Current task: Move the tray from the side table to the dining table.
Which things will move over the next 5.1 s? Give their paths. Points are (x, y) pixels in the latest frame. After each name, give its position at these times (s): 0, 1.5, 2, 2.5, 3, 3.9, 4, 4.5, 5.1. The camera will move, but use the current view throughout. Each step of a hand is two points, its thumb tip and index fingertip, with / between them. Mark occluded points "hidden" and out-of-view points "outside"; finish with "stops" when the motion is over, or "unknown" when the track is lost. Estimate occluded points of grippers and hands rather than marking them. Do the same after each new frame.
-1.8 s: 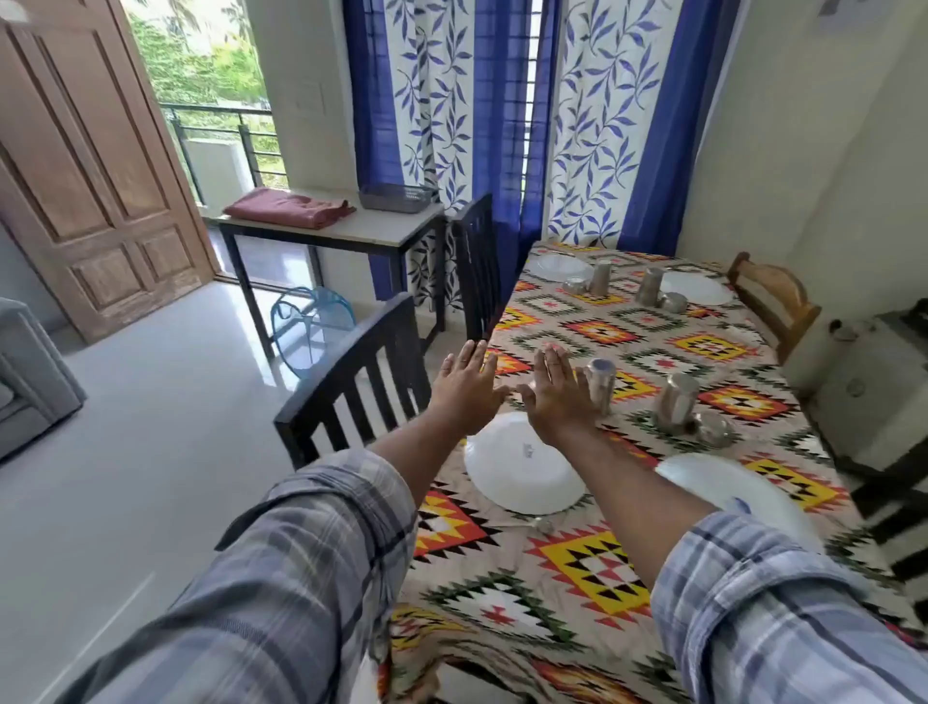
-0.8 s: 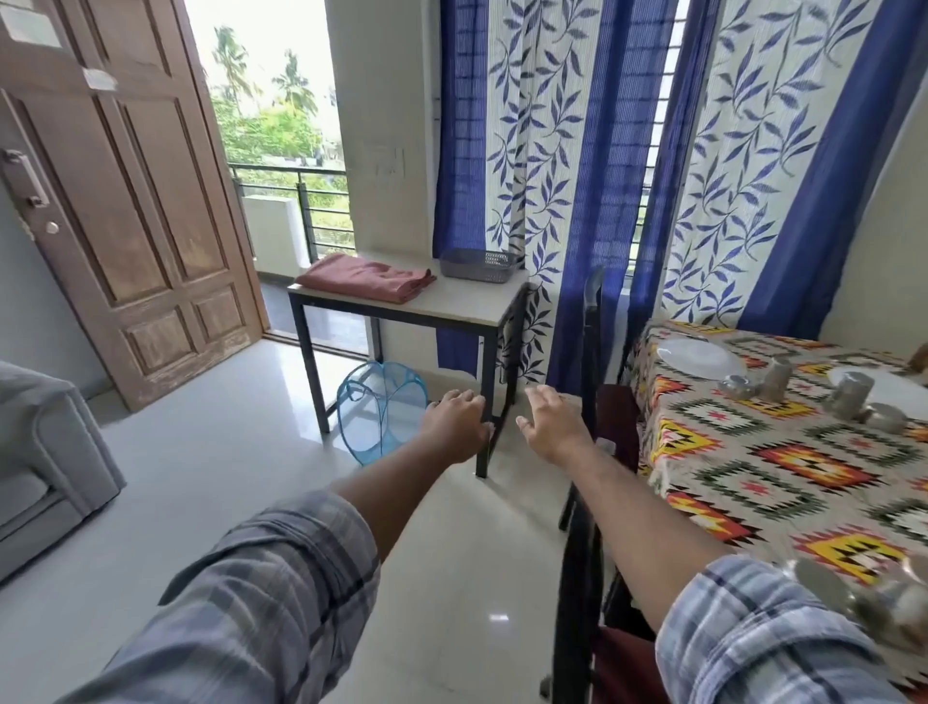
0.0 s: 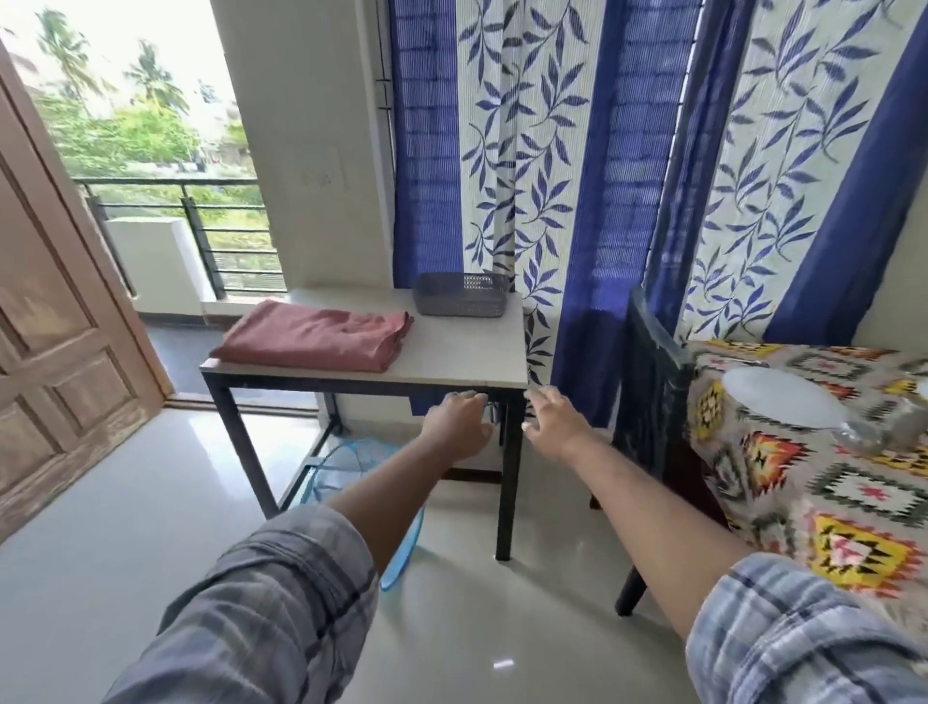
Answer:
gray perforated plastic tray: (461, 295) (461, 295) (461, 293) (460, 283) (519, 322) outside hidden hidden hidden
left hand: (486, 421)/(481, 403) (450, 280)/(438, 264) (423, 281)/(415, 287) (421, 269)/(419, 266) (478, 269)/(487, 298) outside outside unknown
right hand: (524, 421)/(527, 392) (480, 286)/(488, 271) (500, 280)/(509, 284) (509, 278)/(507, 276) (602, 306)/(580, 315) unknown

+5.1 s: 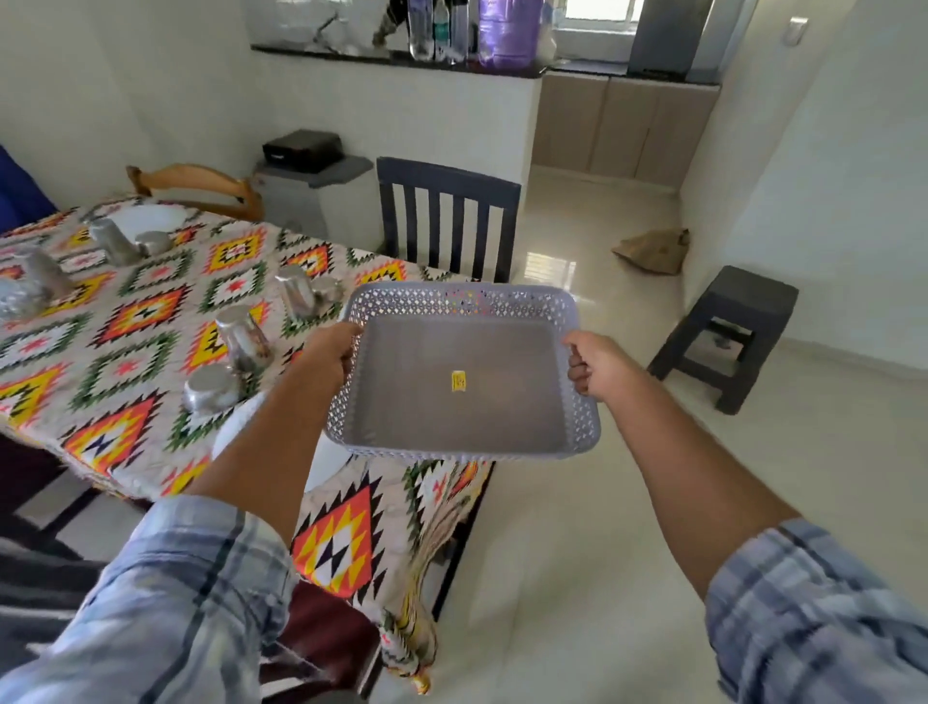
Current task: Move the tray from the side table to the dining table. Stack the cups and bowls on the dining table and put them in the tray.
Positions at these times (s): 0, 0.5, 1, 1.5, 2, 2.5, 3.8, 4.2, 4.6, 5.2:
gray perforated plastic tray: (461, 373) (489, 265) (481, 164) (441, 131) (394, 121) (335, 130) (212, 235) (174, 251) (177, 270) (173, 270)
steel cup: (113, 241) (113, 241) (113, 241) (113, 241) (113, 241) (113, 241) (113, 241) (113, 241) (113, 241) (81, 236)
left hand: (361, 332)/(351, 344) (405, 254)/(406, 258) (404, 149)/(415, 152) (391, 103)/(355, 117) (366, 113)/(361, 128) (321, 132)/(320, 146) (220, 227)/(235, 251) (187, 252)/(205, 270) (199, 282)/(218, 299) (74, 217)/(77, 234)
right hand: (564, 345)/(577, 346) (555, 236)/(562, 234) (523, 141)/(535, 135) (465, 112)/(471, 106) (396, 101)/(406, 94) (322, 109)/(327, 104) (144, 218)/(154, 228) (94, 229)/(95, 246) (115, 250)/(101, 256) (74, 220)/(39, 215)

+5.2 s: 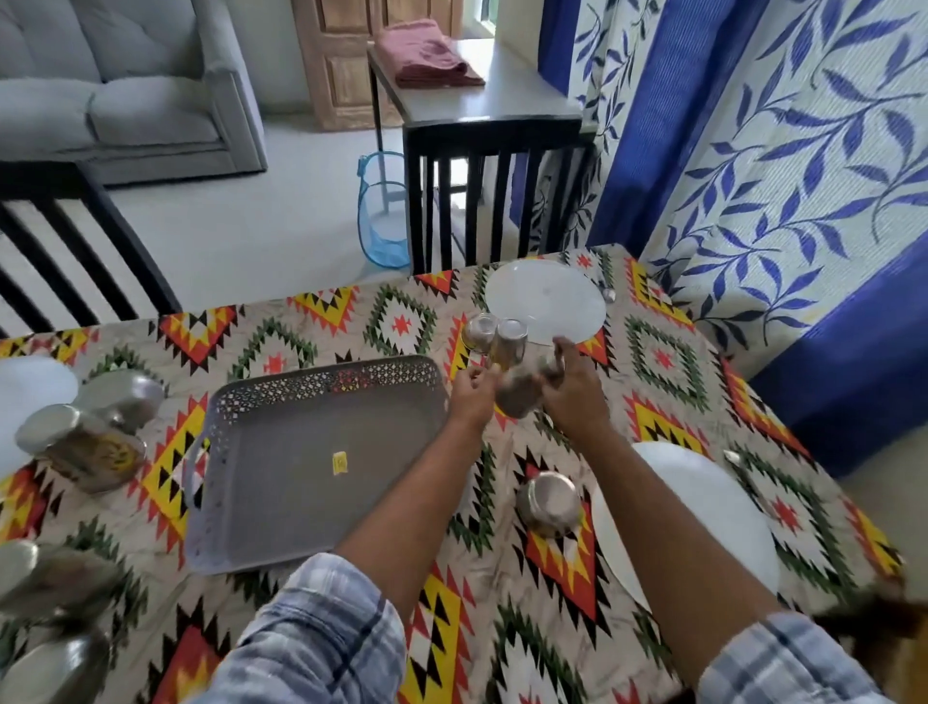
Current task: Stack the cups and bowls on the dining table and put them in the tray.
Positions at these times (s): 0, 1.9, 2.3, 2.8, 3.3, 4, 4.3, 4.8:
steel cup: (523, 388) outside outside outside (107, 392) (245, 418) (248, 410) (248, 410)
steel cup: (506, 347) outside outside outside (118, 397) (251, 421) (250, 412) (250, 412)
steel cup: (55, 584) (25, 574) outside outside (112, 386) (243, 413) stops
steel cup: (81, 447) (81, 447) (81, 447) (71, 445) (117, 376) (240, 409) stops
small steel bowl: (55, 671) (55, 671) (55, 671) (55, 671) (55, 671) (55, 671) (39, 632) (13, 567)
left hand: (498, 366)/(493, 372) outside outside outside (25, 415)/(91, 385) (200, 411)/(208, 410) (68, 482)/(83, 476) outside
right hand: (537, 379)/(553, 342) (0, 608)/outside outside (44, 435)/(25, 400) (82, 355)/(76, 317) (232, 419)/(217, 380) (101, 453)/(104, 423) outside

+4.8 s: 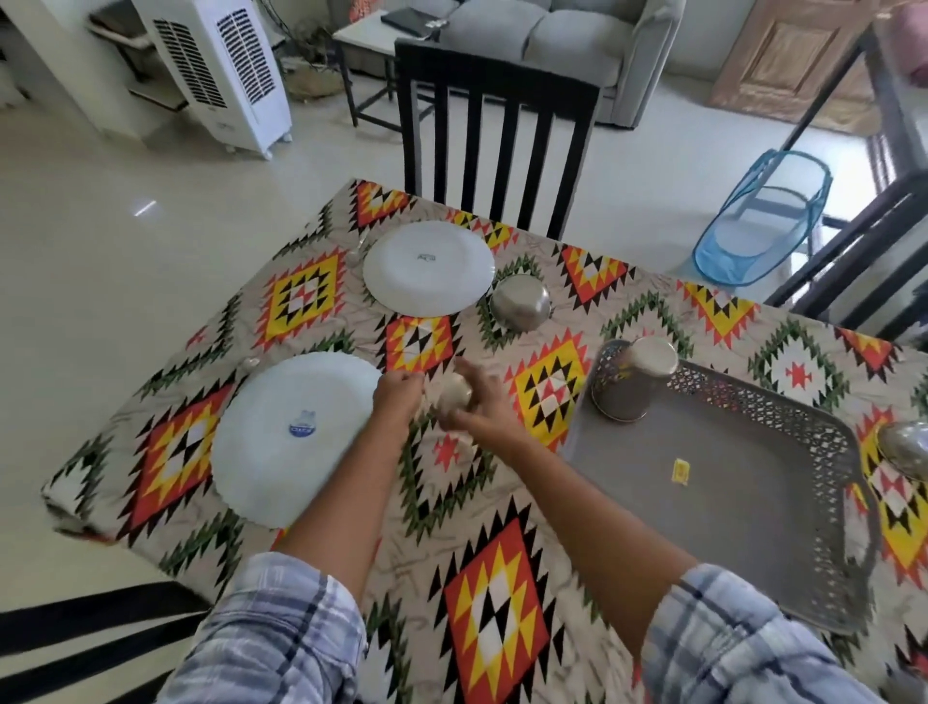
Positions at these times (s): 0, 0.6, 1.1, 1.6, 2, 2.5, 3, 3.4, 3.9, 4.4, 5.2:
small steel bowl: (451, 395) (473, 342) (484, 321) (680, 345) (894, 466) (897, 457) outside outside (871, 584) (742, 529) (620, 461)
steel bowl: (521, 302) (509, 294) (509, 308) (676, 333) (883, 454) (884, 448) outside (919, 512) (862, 578) (738, 527) (619, 457)
small steel bowl: (908, 449) (908, 449) (908, 449) (908, 449) (908, 449) (890, 443) outside (915, 505) (863, 571) (737, 517) (618, 460)
small steel bowl: hidden hidden hidden outside outside outside outside outside outside (758, 530) (622, 462)
left hand: (423, 375)/(427, 383) (456, 352)/(445, 340) (469, 315)/(468, 312) (655, 335)/(645, 323) (853, 464)/(865, 441) (881, 433)/(863, 436) (900, 400)/(897, 449) (921, 515)/(899, 497) (867, 555)/(845, 557) (713, 451)/(693, 487) (635, 473)/(622, 433)
right hand: (440, 411)/(450, 365) (491, 312)/(513, 271) (532, 294)/(504, 310) (703, 323)/(699, 317) outside (890, 454)/(900, 413) outside outside outside (780, 583)/(812, 534) (658, 477)/(643, 471)

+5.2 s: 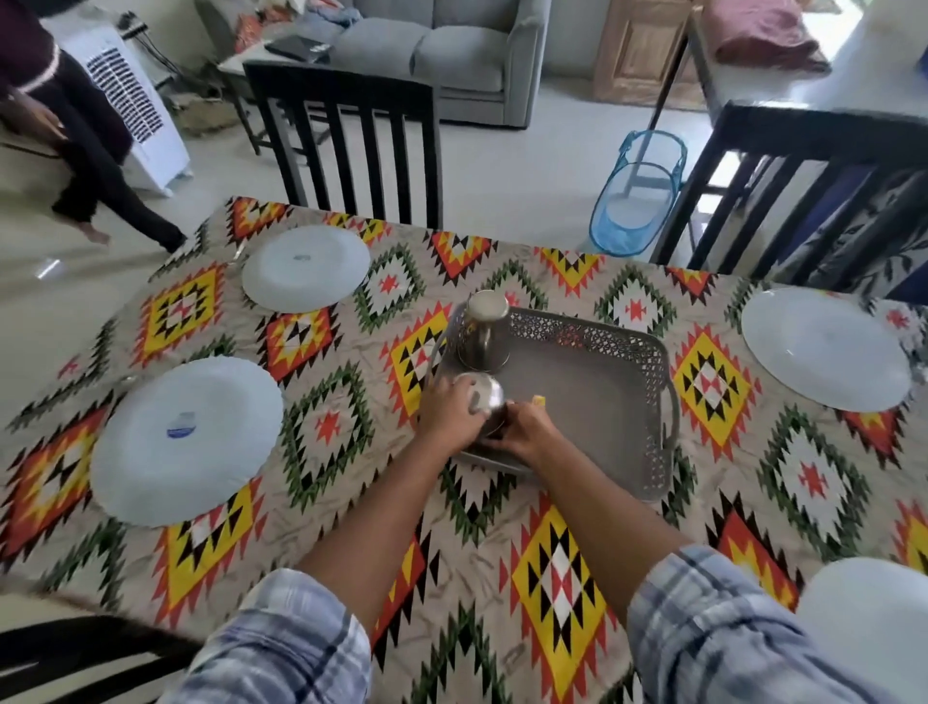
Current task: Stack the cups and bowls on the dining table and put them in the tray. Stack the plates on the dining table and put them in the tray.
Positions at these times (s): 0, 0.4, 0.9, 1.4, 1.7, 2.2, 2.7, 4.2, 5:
plain white plate: (870, 631) (870, 631) (870, 631) (870, 631) (861, 670) (870, 666) (885, 487) (764, 506) (764, 506)
plain white plate: (825, 347) (825, 347) (825, 347) (825, 347) (825, 347) (825, 347) (825, 347) (807, 335) (823, 499)
left hand: (483, 408)/(473, 377) (477, 414)/(475, 382) (629, 437)/(630, 414) (869, 607)/(844, 578) (856, 588)/(816, 558) (910, 598)/(841, 556) outside (814, 289)/(777, 285) (835, 509)/(817, 477)
right hand: (509, 409)/(493, 405) (502, 397)/(494, 394) (643, 421)/(646, 398) outside outside outside outside (884, 355)/(907, 368) outside

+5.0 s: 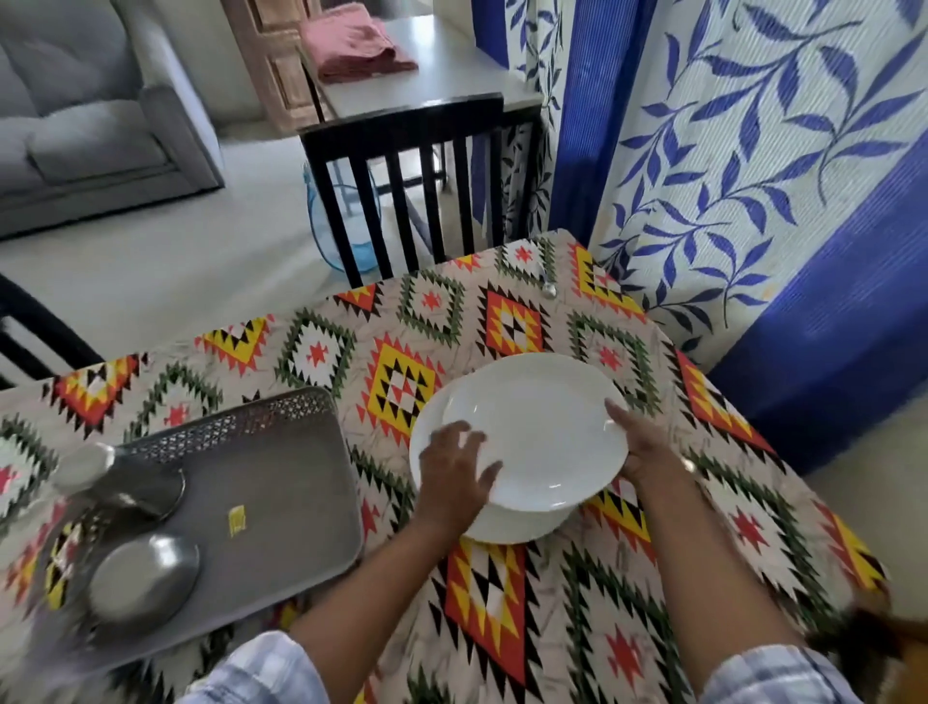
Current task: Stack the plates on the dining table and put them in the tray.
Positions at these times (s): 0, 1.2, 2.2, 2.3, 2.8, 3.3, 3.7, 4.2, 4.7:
plain white plate: (490, 467) (364, 437) (414, 421) stops
plain white plate: (534, 430) (370, 420) (410, 420) stops
left hand: (501, 461)/(485, 438) (252, 511)/(247, 495) outside outside outside outside outside outside outside
right hand: (590, 397)/(586, 407) (378, 410)/(389, 383) outside outside outside outside outside outside outside

